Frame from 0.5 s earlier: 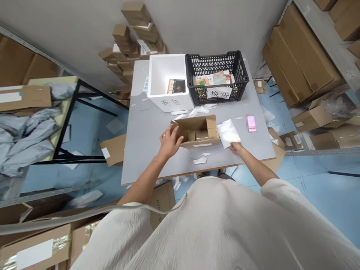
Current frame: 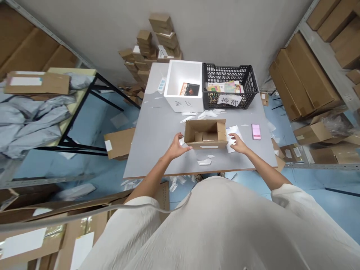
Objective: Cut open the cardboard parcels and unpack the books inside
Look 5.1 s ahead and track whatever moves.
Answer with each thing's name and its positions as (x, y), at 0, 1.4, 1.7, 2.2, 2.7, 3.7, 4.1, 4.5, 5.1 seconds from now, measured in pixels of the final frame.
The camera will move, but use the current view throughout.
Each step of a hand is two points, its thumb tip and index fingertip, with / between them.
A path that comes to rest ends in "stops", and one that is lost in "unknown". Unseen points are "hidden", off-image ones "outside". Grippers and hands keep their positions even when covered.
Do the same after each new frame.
small open cardboard box: (205, 135) (182, 117) (169, 117) stops
blue, white and yellow book: (233, 138) (233, 138) (233, 138) (233, 138) (233, 138) (230, 139) (226, 140) (216, 141) (217, 141)
white foam wrapping sheet: (233, 138) (233, 138) (233, 138) (233, 138) (233, 138) (230, 139) (226, 140) (216, 141) (217, 141)
left hand: (192, 147)/(183, 133) (171, 130)/(164, 122) (159, 128)/(153, 120) (158, 131)/(146, 125) (192, 129)/(189, 118) (227, 150)/(226, 144) (222, 150)/(221, 144) (212, 150)/(212, 145) (208, 151)/(208, 147)
right hand: (230, 147)/(228, 136) (197, 131)/(201, 116) (185, 129)/(188, 113) (192, 130)/(197, 115) (214, 130)/(217, 118) (239, 144)/(239, 139) (232, 146)/(232, 142) (223, 147)/(222, 142) (217, 147)/(217, 145)

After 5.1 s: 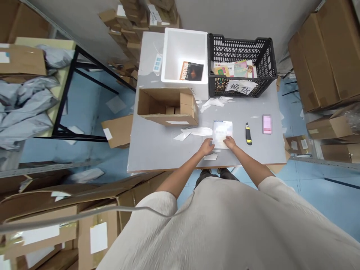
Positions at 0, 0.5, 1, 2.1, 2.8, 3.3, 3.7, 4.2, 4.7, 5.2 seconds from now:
blue, white and yellow book: (223, 134) (222, 134) (224, 133) (225, 134) (228, 134) (222, 138) (221, 137) (215, 130) (218, 132) (218, 132)
white foam wrapping sheet: (223, 134) (220, 135) (214, 135) (222, 139) (224, 142) (221, 144) (220, 145) (217, 143) (218, 142) (218, 138)
left hand: (213, 145)/(213, 139) (209, 143)/(212, 137) (213, 150)/(214, 144) (216, 143)/(216, 138) (216, 138)/(218, 135) (216, 133)/(219, 127) (217, 133)/(220, 133) (215, 130)/(219, 128) (214, 138)/(218, 131) (213, 137)/(213, 129)
right hand: (224, 141)/(223, 137) (214, 147)/(208, 142) (218, 144)/(218, 141) (228, 135)/(229, 137) (229, 129)/(231, 133) (224, 131)/(226, 134) (223, 129)/(224, 133) (225, 129)/(226, 132) (226, 134)/(225, 128) (228, 133)/(226, 133)

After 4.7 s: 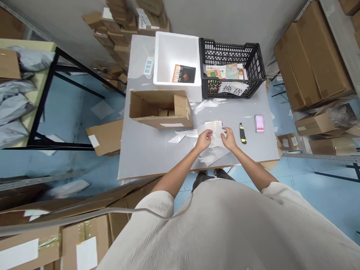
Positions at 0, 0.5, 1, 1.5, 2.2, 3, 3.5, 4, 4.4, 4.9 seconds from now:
white foam wrapping sheet: (214, 143) (214, 139) (219, 143) (222, 146) (219, 147) (224, 132) (204, 104) (170, 91) (151, 85) (163, 104)
left hand: (209, 139)/(213, 132) (209, 138)/(208, 130) (223, 134)/(222, 136) (216, 138)/(219, 134) (216, 151)/(218, 149) (221, 133)/(219, 125) (203, 115)/(203, 109) (163, 104)/(164, 103) (147, 96)/(147, 95) (156, 113)/(160, 108)
right hand: (221, 134)/(220, 128) (223, 133)/(221, 133) (225, 135)/(224, 130) (232, 138)/(230, 138) (226, 148)/(225, 144) (227, 126)/(228, 126) (204, 113)/(203, 108) (167, 102)/(173, 100) (149, 93)/(155, 92) (164, 112)/(164, 102)

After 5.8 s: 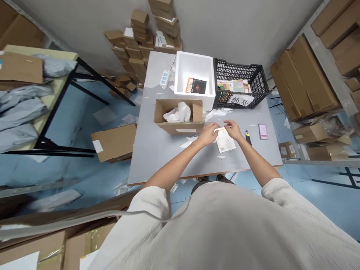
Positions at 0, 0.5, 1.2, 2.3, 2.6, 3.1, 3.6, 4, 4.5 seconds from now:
blue, white and yellow book: (225, 140) (223, 138) (222, 139) (221, 138) (225, 136) (228, 134) (221, 136) (224, 132) (219, 130)
left hand: (216, 131)/(221, 128) (222, 149)/(224, 145) (226, 150)/(224, 146) (218, 145)/(217, 141) (219, 143)/(217, 138) (228, 134)/(226, 133) (219, 132)/(217, 132) (214, 132)/(214, 129) (225, 138)/(224, 132)
right hand: (225, 126)/(223, 123) (232, 144)/(230, 140) (230, 143)/(229, 141) (229, 143)/(228, 142) (231, 138)/(232, 140) (229, 137)/(227, 136) (228, 135)/(229, 131) (233, 132)/(235, 133) (223, 130)/(220, 132)

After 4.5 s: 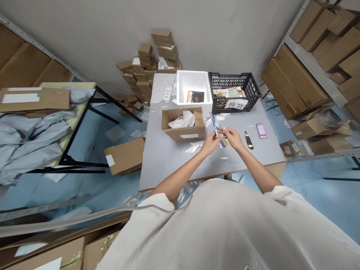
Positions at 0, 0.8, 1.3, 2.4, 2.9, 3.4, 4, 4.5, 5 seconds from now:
small open cardboard box: (183, 124) (183, 124) (183, 124) (183, 124) (183, 124) (187, 125) (192, 128) (216, 126) (240, 126)
blue, white and yellow book: (218, 130) (208, 121) (199, 108) (193, 98) stops
white foam wrapping sheet: (183, 121) (183, 121) (183, 121) (183, 121) (183, 121) (182, 122) (188, 121) (220, 118) (250, 119)
left hand: (224, 137)/(222, 132) (204, 123)/(203, 122) (198, 115)/(195, 114) (176, 107)/(175, 101) (160, 118)/(158, 117) (172, 137)/(171, 128) (177, 136)/(176, 135) (201, 132)/(196, 128) unknown
right hand: (220, 128)/(219, 132) (217, 129)/(218, 130) (210, 113)/(211, 113) (200, 105)/(203, 105) (207, 118)/(208, 117) (206, 134)/(203, 127) (207, 133)/(206, 131) (235, 131)/(238, 125) (261, 136)/(261, 130)

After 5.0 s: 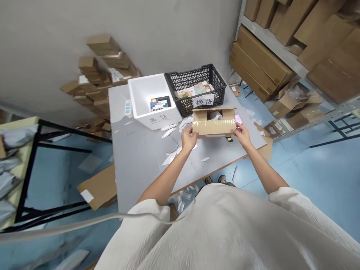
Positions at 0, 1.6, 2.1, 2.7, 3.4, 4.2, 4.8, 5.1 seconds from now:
small open cardboard box: (214, 123) (251, 116) (251, 116) (251, 116) hidden hidden hidden hidden

